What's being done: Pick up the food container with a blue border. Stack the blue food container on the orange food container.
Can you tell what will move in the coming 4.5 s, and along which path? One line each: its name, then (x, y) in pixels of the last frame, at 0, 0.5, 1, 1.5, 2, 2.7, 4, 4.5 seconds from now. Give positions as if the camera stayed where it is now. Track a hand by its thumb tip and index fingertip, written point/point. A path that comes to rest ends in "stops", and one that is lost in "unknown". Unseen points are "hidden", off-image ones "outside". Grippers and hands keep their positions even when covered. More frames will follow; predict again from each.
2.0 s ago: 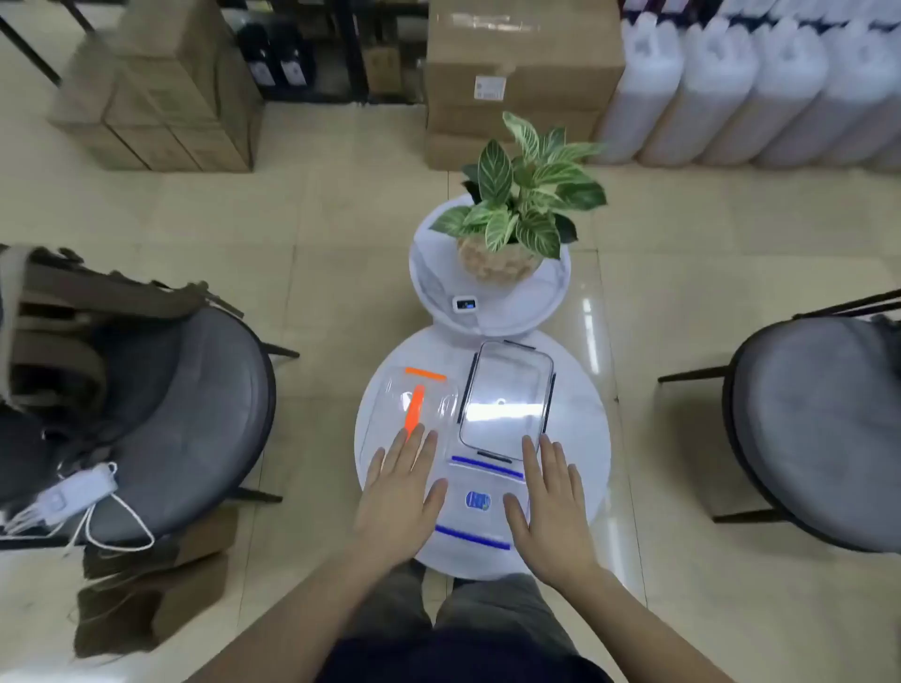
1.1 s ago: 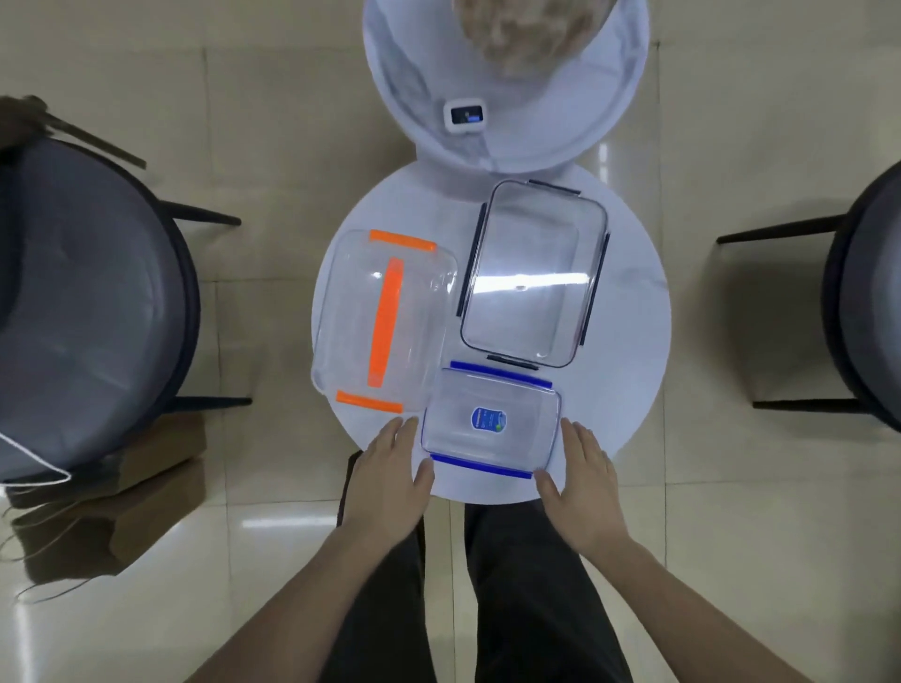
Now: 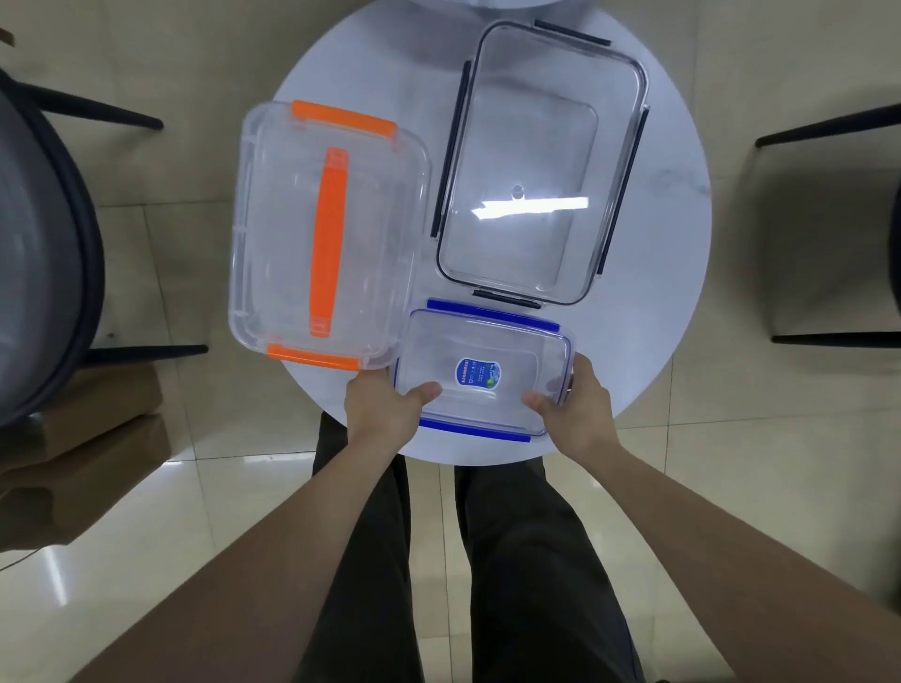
clear food container with blue clips: (481, 373) (482, 375) (484, 377) (516, 423) (520, 422) (373, 271) (299, 229) (313, 233)
left hand: (435, 378)/(402, 355) (436, 378)/(401, 356) (439, 382)/(403, 357) (462, 430)/(422, 406) (451, 464)/(412, 420) (326, 394)/(311, 348) (230, 221)/(222, 219) (235, 193)/(245, 209)
right hand: (523, 391)/(553, 355) (524, 390)/(551, 364) (528, 393)/(554, 366) (560, 434)/(589, 405) (591, 428)/(620, 377) (425, 279)/(469, 255) (341, 179)/(369, 190) (364, 193)/(395, 187)

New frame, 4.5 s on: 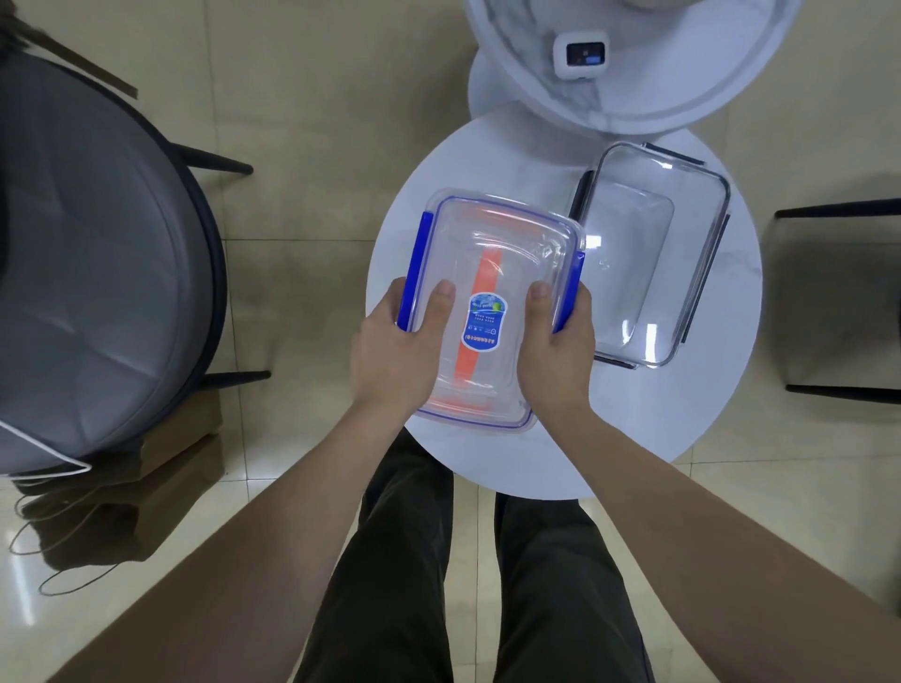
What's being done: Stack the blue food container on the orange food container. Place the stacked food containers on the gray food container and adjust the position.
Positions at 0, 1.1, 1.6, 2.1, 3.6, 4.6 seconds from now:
clear food container with blue clips: (489, 311) (489, 311) (488, 311) (492, 309) (577, 222) (749, 199)
clear food container with orange handle: (477, 314) (477, 314) (477, 314) (478, 313) (559, 245) (713, 233)
left hand: (444, 282)/(426, 286) (442, 283)/(429, 292) (371, 289)/(404, 298) (387, 361)/(399, 366) (423, 308)/(426, 279) (581, 232)/(595, 211)
right hand: (538, 284)/(547, 274) (527, 278)/(550, 272) (556, 277)/(554, 274) (570, 231)/(545, 244) (670, 236)/(677, 219) (815, 266)/(800, 254)

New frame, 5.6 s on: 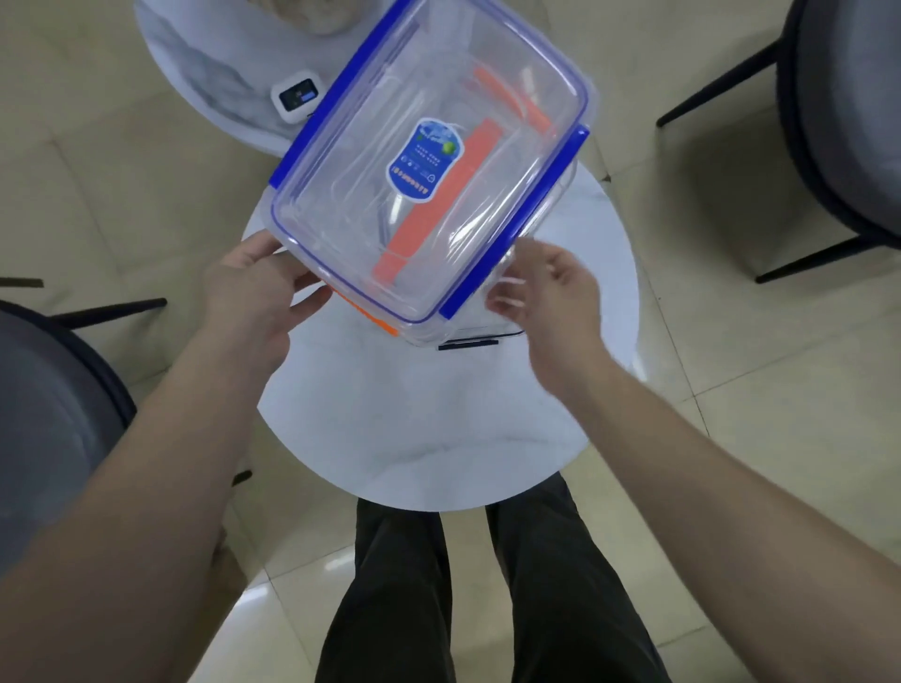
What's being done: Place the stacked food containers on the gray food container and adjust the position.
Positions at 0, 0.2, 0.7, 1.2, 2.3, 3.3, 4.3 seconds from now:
clear food container with blue clips: (428, 158) (427, 163) (428, 167) (458, 153) (479, 151) (487, 145) (487, 145)
clear food container with orange handle: (438, 201) (438, 206) (442, 204) (458, 196) (475, 192) (484, 190) (484, 190)
left hand: (316, 264)/(318, 225) (320, 275)/(325, 237) (342, 282)/(342, 234) (386, 308)/(381, 258) (447, 319)/(435, 298) (401, 328)/(407, 339) (379, 255)/(373, 257)
right hand: (516, 244)/(511, 257) (458, 325)/(470, 313) (466, 330)/(483, 329) (518, 315)/(526, 304) (574, 263)/(575, 254) (555, 319)/(534, 328) (401, 298)/(385, 327)

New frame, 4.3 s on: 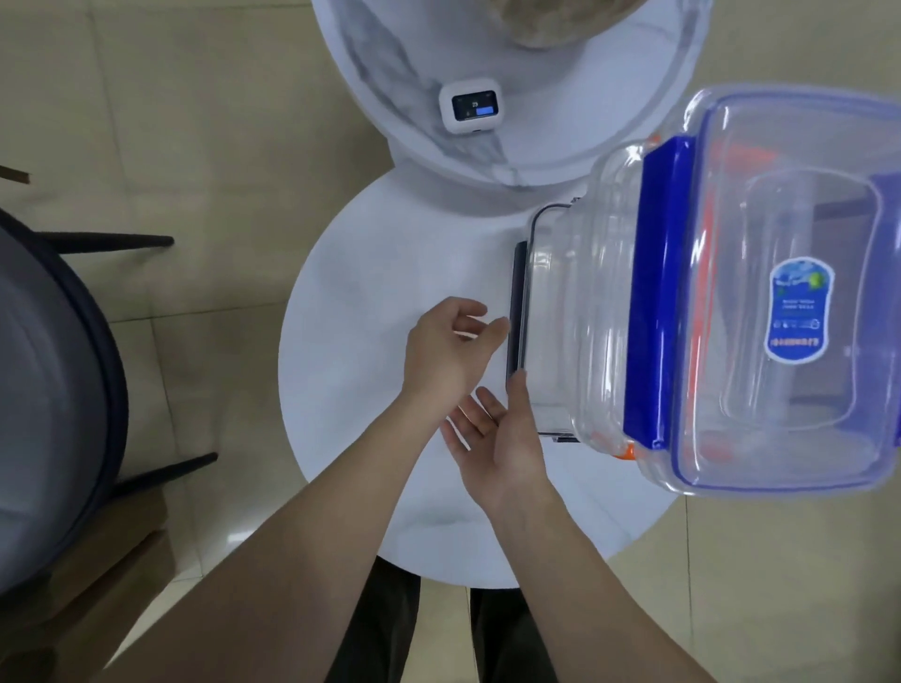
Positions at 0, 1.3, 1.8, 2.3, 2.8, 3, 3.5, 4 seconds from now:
clear food container with blue clips: (788, 296) (826, 287) (878, 261) outside outside outside outside outside
clear food container with orange handle: (683, 303) (713, 295) (753, 283) (781, 270) (788, 248) (789, 231) (799, 209) (797, 214)
clear food container with dark gray clips: (598, 321) (621, 316) (659, 304) (686, 297) (692, 280) (693, 266) (706, 254) (709, 253)
left hand: (503, 316)/(487, 309) (557, 292)/(529, 278) (600, 305)/(556, 296) (627, 313)/(576, 306) (628, 303)/(579, 293) (632, 292)/(582, 283) (636, 272)/(589, 263) (637, 268)/(590, 259)
right hand: (510, 368)/(468, 386) (555, 378)/(533, 385) (621, 381)/(603, 389) (657, 376)/(643, 389) (663, 364)/(653, 376) (667, 354)/(655, 364) (667, 339)/(658, 351) (666, 336)/(658, 347)

